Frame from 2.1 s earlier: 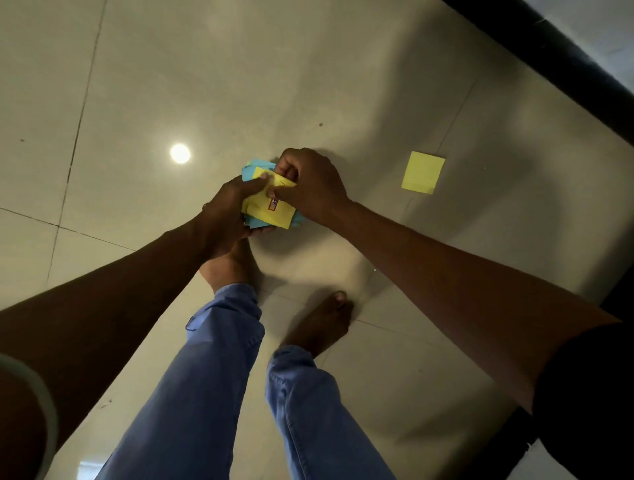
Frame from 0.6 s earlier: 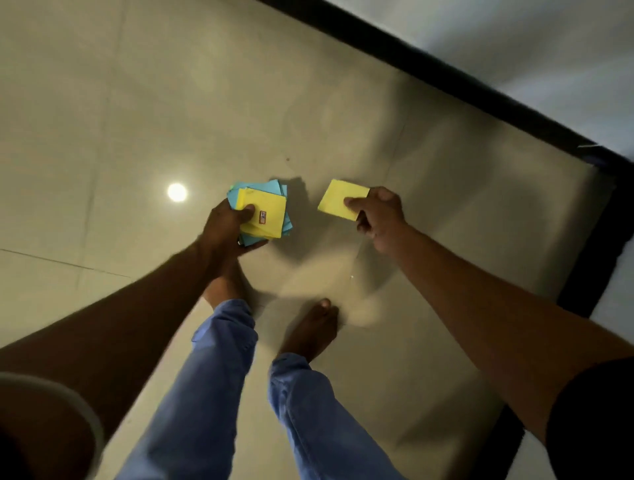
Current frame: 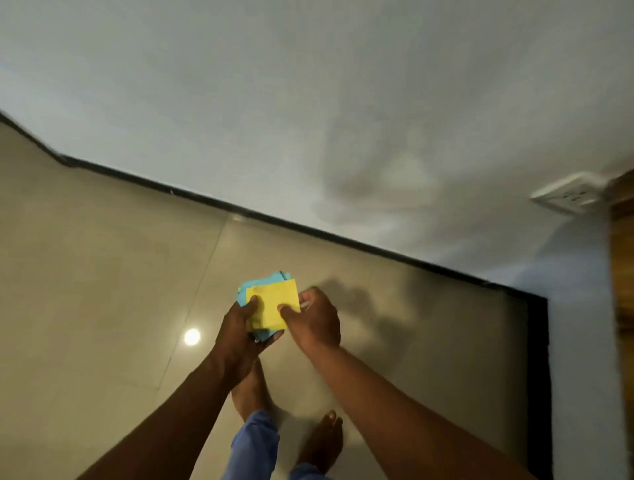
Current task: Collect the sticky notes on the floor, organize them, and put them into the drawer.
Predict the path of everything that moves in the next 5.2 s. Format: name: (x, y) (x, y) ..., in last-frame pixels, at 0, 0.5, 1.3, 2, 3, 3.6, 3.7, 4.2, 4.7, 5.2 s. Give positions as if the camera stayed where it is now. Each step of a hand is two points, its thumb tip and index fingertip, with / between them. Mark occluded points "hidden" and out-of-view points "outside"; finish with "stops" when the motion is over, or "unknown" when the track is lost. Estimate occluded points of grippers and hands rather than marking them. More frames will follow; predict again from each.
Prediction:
stack of blue and yellow sticky notes: (266, 304) (342, 322) outside outside outside outside outside outside outside outside
yellow sticky note pad: (273, 304) (418, 407) hidden hidden outside outside outside outside outside outside
left hand: (265, 299)/(264, 294) (345, 326)/(340, 297) outside outside outside outside outside outside outside outside
right hand: (280, 304)/(295, 303) (363, 330)/(368, 295) outside outside outside outside outside outside outside outside

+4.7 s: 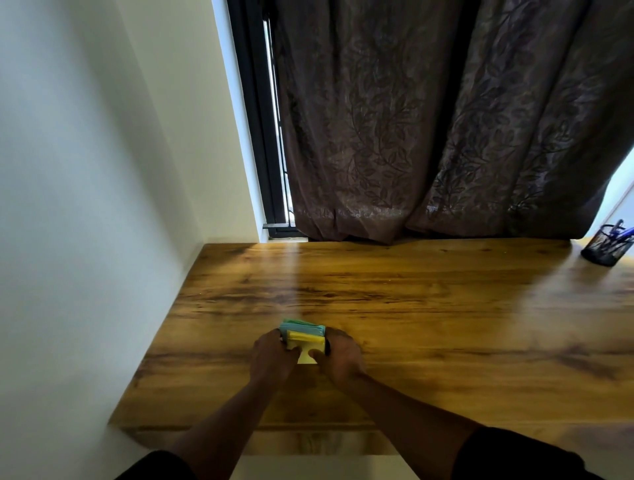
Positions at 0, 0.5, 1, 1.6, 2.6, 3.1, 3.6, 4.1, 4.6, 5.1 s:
stack of blue and yellow sticky notes: (303, 338) (305, 336) (305, 334) (304, 332) (306, 331) (306, 330) (305, 339) (301, 372) (302, 378) (304, 376)
yellow sticky note pad: (306, 348) (308, 346) (308, 344) (307, 342) (309, 339) (309, 338) (308, 345) (302, 376) stops
left hand: (300, 345)/(288, 333) (300, 343)/(288, 335) (301, 342)/(288, 334) (300, 343)/(287, 332) (295, 342)/(290, 328) (297, 340)/(287, 324) (297, 356)/(283, 347) (288, 387)/(277, 375) (299, 381)/(279, 358) (301, 413)/(300, 360)
right hand: (309, 349)/(315, 329) (310, 347)/(316, 327) (310, 346)/(319, 325) (310, 342)/(322, 320) (304, 339)/(316, 318) (314, 338)/(321, 318) (315, 345)/(324, 335) (308, 374)/(323, 361) (309, 377)/(323, 349) (301, 406)/(311, 350)

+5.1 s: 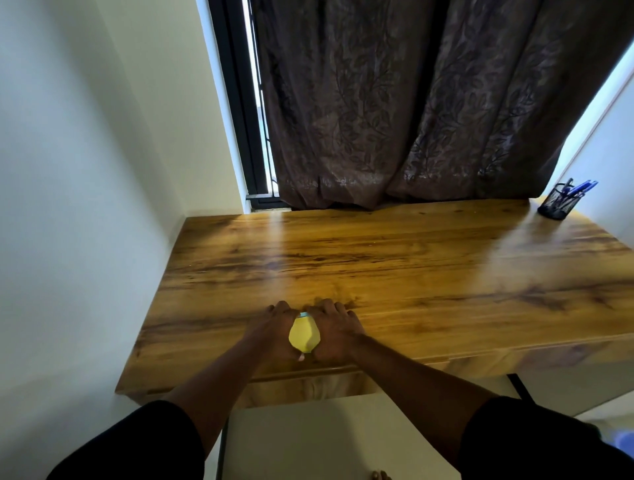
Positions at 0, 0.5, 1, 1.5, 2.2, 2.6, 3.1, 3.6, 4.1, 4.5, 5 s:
wooden desk drawer: (300, 388) (300, 388) (300, 388) (300, 388) (300, 388) (300, 388) (297, 390) (303, 399) (305, 420) (305, 448) outside
left hand: (306, 361)/(298, 318) (306, 365)/(299, 315) (304, 363)/(300, 312) (290, 395)/(265, 325) (277, 405)/(290, 416) (243, 396)/(272, 400) (231, 398)/(271, 389) (239, 417)/(274, 404) (239, 458)/(274, 449) outside (284, 467)/(264, 443)
right hand: (305, 355)/(309, 307) (310, 356)/(311, 312) (313, 356)/(313, 310) (320, 370)/(332, 311) (358, 397)/(351, 407) (378, 375)/(359, 384) (384, 373)/(356, 388) (388, 388)/(357, 402) (399, 433)/(364, 444) outside (331, 472)/outside

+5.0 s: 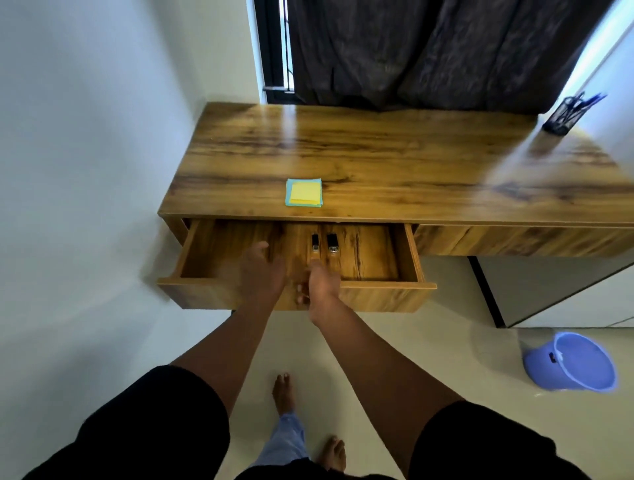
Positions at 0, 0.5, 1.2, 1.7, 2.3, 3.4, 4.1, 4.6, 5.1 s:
wooden desk drawer: (297, 267) (298, 265) (299, 280) (298, 289) (296, 297) (295, 316) stops
left hand: (279, 255)/(267, 244) (298, 276)/(290, 285) (308, 306)/(290, 304) (305, 322)/(287, 320) (307, 331)/(284, 347) (307, 373)/(281, 394) (297, 233)/(294, 246) (299, 192)/(287, 188) (304, 196)/(282, 188)
right hand: (312, 261)/(304, 272) (316, 276)/(330, 276) (312, 309)/(328, 298) (319, 327)/(333, 320) (323, 340)/(339, 346) (327, 373)/(342, 391) (312, 237)/(310, 239) (306, 192)/(319, 189) (306, 198)/(320, 187)

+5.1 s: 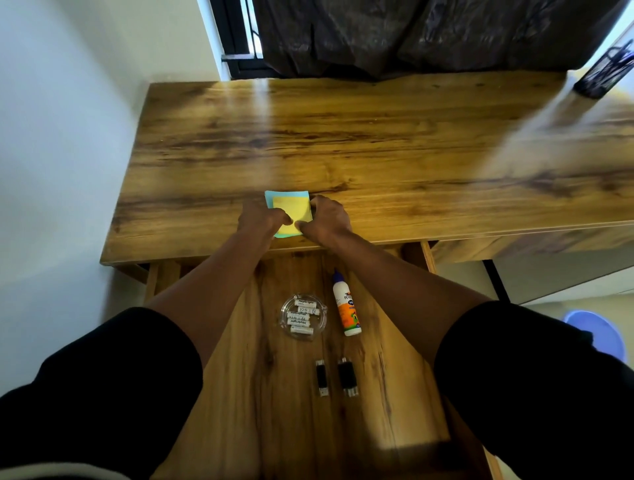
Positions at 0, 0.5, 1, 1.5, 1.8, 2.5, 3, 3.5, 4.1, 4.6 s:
stack of blue and yellow sticky notes: (288, 213) (298, 224) (296, 346) (294, 447) (298, 457) outside stops
yellow sticky note pad: (291, 215) (301, 230) (299, 355) (295, 459) (300, 470) outside stops
wooden desk drawer: (297, 371) (297, 371) (297, 371) (297, 371) (297, 371) (306, 391) (304, 379) (299, 347) (294, 312) (290, 294)
left hand: (292, 222)/(263, 209) (299, 238)/(277, 220) (293, 359)/(281, 333) (287, 450)/(264, 422) (293, 457)/(266, 419) outside outside/(300, 453) (287, 439)/(292, 392) (284, 352)/(274, 272) (283, 319)/(277, 238)
right hand: (296, 222)/(311, 203) (307, 229)/(327, 204) (307, 343)/(317, 313) (303, 432)/(316, 395) (302, 444)/(318, 384) outside outside/(312, 461) (315, 434)/(315, 397) (313, 346)/(301, 279) (308, 312)/(300, 238)

